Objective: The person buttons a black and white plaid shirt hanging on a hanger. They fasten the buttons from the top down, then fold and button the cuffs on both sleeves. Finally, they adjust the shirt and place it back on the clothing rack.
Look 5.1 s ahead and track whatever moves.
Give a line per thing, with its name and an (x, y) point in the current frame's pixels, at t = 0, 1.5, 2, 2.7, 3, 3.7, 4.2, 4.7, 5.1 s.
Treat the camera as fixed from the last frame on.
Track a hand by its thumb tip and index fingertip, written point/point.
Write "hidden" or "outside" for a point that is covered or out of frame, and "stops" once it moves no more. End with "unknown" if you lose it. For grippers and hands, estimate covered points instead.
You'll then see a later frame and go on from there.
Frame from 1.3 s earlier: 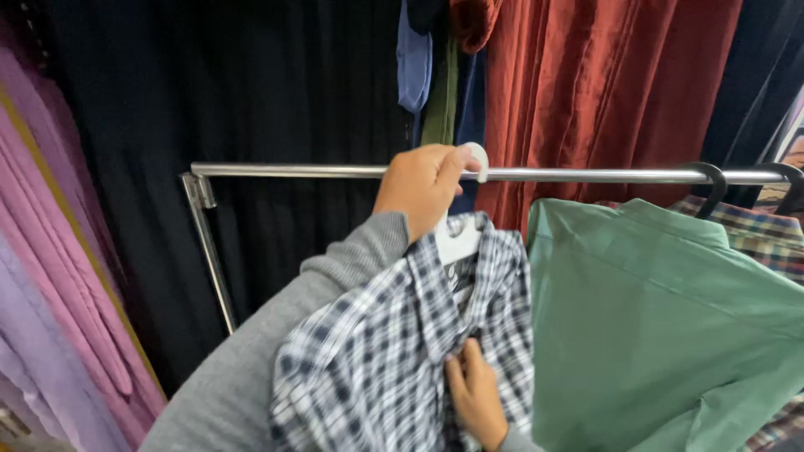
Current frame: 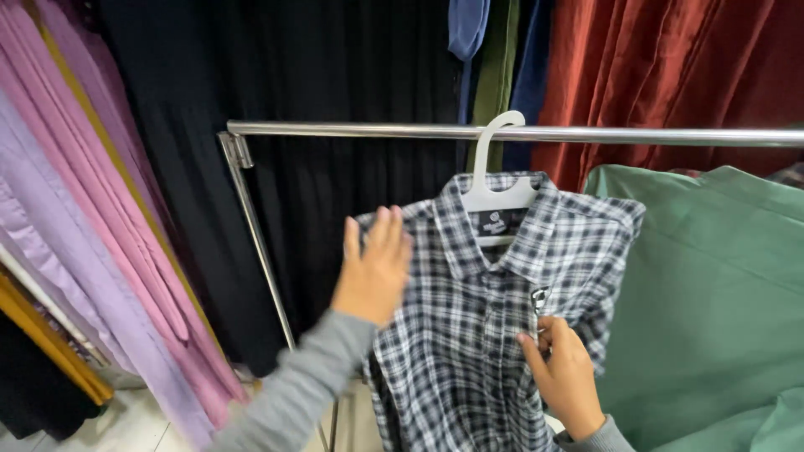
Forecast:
black and white plaid shirt: (484, 320) (462, 308) (457, 311) (453, 309) (450, 309) (447, 313) stops
left hand: (404, 273)/(406, 231) (501, 287)/(500, 285) (500, 294)/(502, 291) (501, 299)/(502, 291) (496, 294)/(496, 290) (494, 334)/(493, 334) (494, 336)/(493, 338) (491, 336)/(491, 336) (486, 338)/(493, 343)
right hand: (522, 340)/(539, 327) (526, 340)/(534, 319) (511, 300)/(515, 294) (516, 300)/(511, 294) (508, 320)/(515, 312) (502, 345)/(503, 340) (503, 349)/(508, 346) (502, 354)/(508, 347) (508, 342)/(500, 342)

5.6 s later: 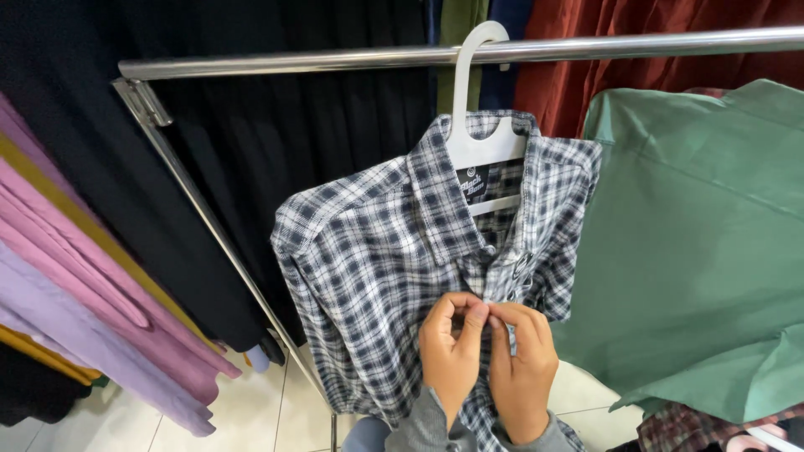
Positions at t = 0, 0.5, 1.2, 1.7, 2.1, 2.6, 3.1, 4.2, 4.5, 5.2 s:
left hand: (483, 310)/(482, 310) (480, 356)/(477, 348) (482, 364)/(479, 358) (483, 370)/(478, 370) (480, 373)/(478, 372) (483, 382)/(478, 374) (470, 381)/(468, 380) (473, 383)/(465, 365) (502, 418)/(493, 404) (463, 383)/(460, 384)
right hand: (493, 323)/(494, 308) (506, 336)/(504, 331) (494, 368)/(499, 354) (498, 368)/(496, 364) (490, 375)/(491, 364) (501, 369)/(499, 364) (488, 394)/(492, 384) (479, 394)/(482, 382) (494, 381)/(496, 373) (483, 400)/(484, 386)

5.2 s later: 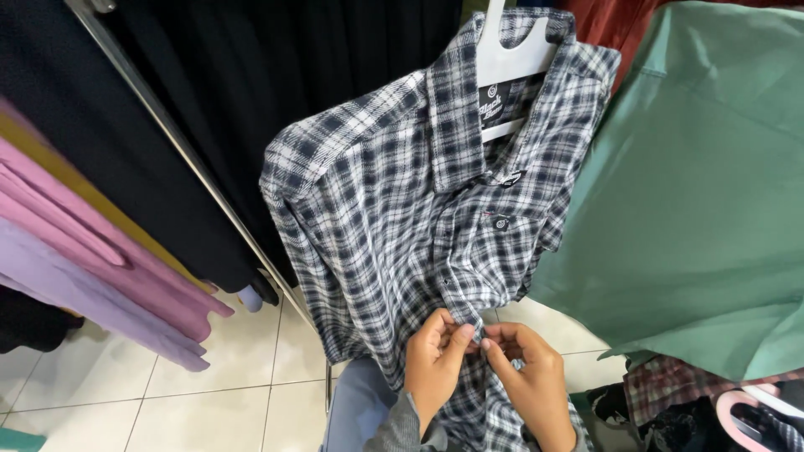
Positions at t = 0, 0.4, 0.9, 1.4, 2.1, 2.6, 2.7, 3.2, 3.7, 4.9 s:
left hand: (469, 331)/(465, 331) (476, 345)/(471, 333) (477, 345)/(471, 330) (480, 348)/(470, 326) (462, 339)/(449, 308) (450, 327)/(427, 311) (465, 341)/(446, 348) (471, 342)/(467, 346) (473, 344)/(472, 350) (495, 361)/(470, 339)
right hand: (488, 348)/(489, 334) (492, 347)/(490, 347) (486, 349)/(491, 342) (497, 341)/(491, 339) (483, 349)/(487, 329) (490, 345)/(488, 347) (493, 342)/(491, 344) (495, 345)/(499, 342) (487, 353)/(490, 349) (515, 314)/(534, 312)

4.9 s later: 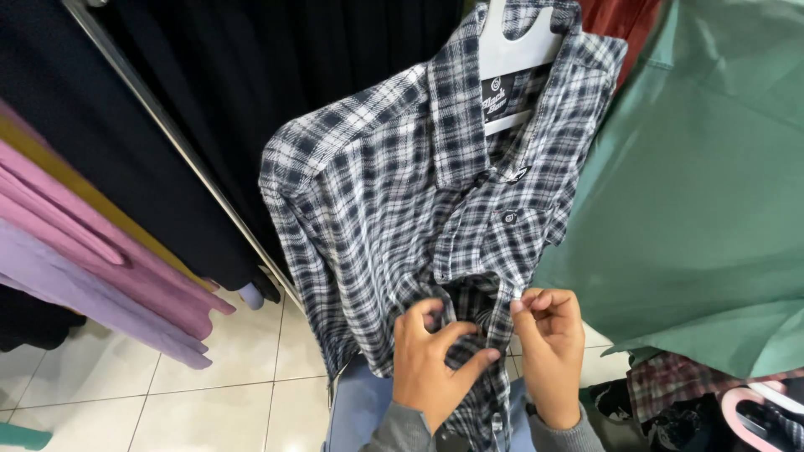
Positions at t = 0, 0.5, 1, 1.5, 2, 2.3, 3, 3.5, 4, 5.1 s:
black and white plaid shirt: (430, 223) (430, 223) (431, 224) (433, 223) (428, 221) (433, 220) (448, 209) (448, 212) (449, 217) (463, 221)
left hand: (496, 357)/(472, 334) (490, 354)/(475, 352) (473, 336)/(469, 335) (472, 336)/(475, 336) (459, 335)/(459, 338) (460, 346)/(452, 345) (497, 200)/(496, 165) (481, 148)/(483, 160) (512, 129)/(509, 145) (554, 125)/(553, 116)
right hand: (518, 310)/(537, 308) (519, 302)/(537, 302) (497, 329)/(500, 323) (489, 336)/(492, 332) (469, 345)/(468, 335) (474, 351)/(471, 339) (504, 159)/(520, 166) (531, 153)/(535, 161) (526, 159)/(528, 167) (567, 146)/(573, 148)

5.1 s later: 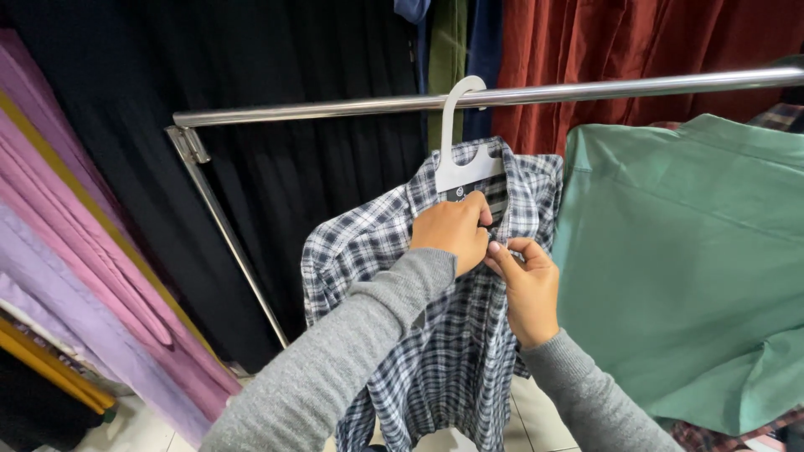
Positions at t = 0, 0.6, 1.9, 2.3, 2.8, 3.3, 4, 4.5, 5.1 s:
left hand: (479, 230)/(479, 225) (480, 228)/(480, 217) (501, 238)/(512, 219) (502, 243)/(500, 231) (485, 243)/(486, 242) (466, 306)/(462, 296) (472, 310)/(473, 300) (482, 313)/(479, 303) (477, 301)/(474, 297)
right hand: (493, 243)/(499, 245) (492, 247)/(505, 243) (519, 234)/(521, 228) (514, 241)/(514, 233) (494, 285)/(508, 278) (487, 302)/(492, 295) (492, 311)/(495, 300) (486, 317)/(506, 300) (482, 316)/(502, 304)

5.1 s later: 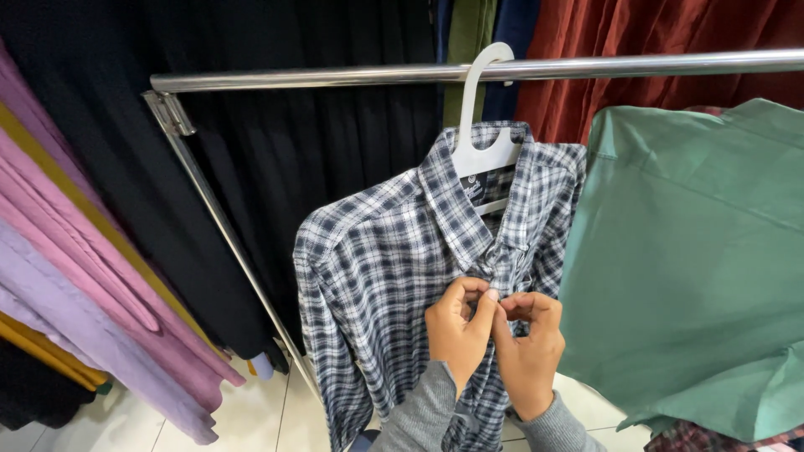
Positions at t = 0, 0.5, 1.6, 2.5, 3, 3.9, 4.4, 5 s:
left hand: (493, 297)/(489, 292) (489, 296)/(483, 296) (486, 303)/(485, 300) (479, 365)/(473, 358) (478, 366)/(474, 359) (479, 364)/(476, 364) (480, 364)/(477, 365) (466, 370)/(468, 371)
right hand: (496, 311)/(519, 300) (501, 311)/(510, 295) (474, 351)/(495, 330) (493, 371)/(490, 358) (494, 377)/(492, 362) (484, 382)/(497, 367) (497, 372)/(492, 368) (474, 393)/(481, 384)

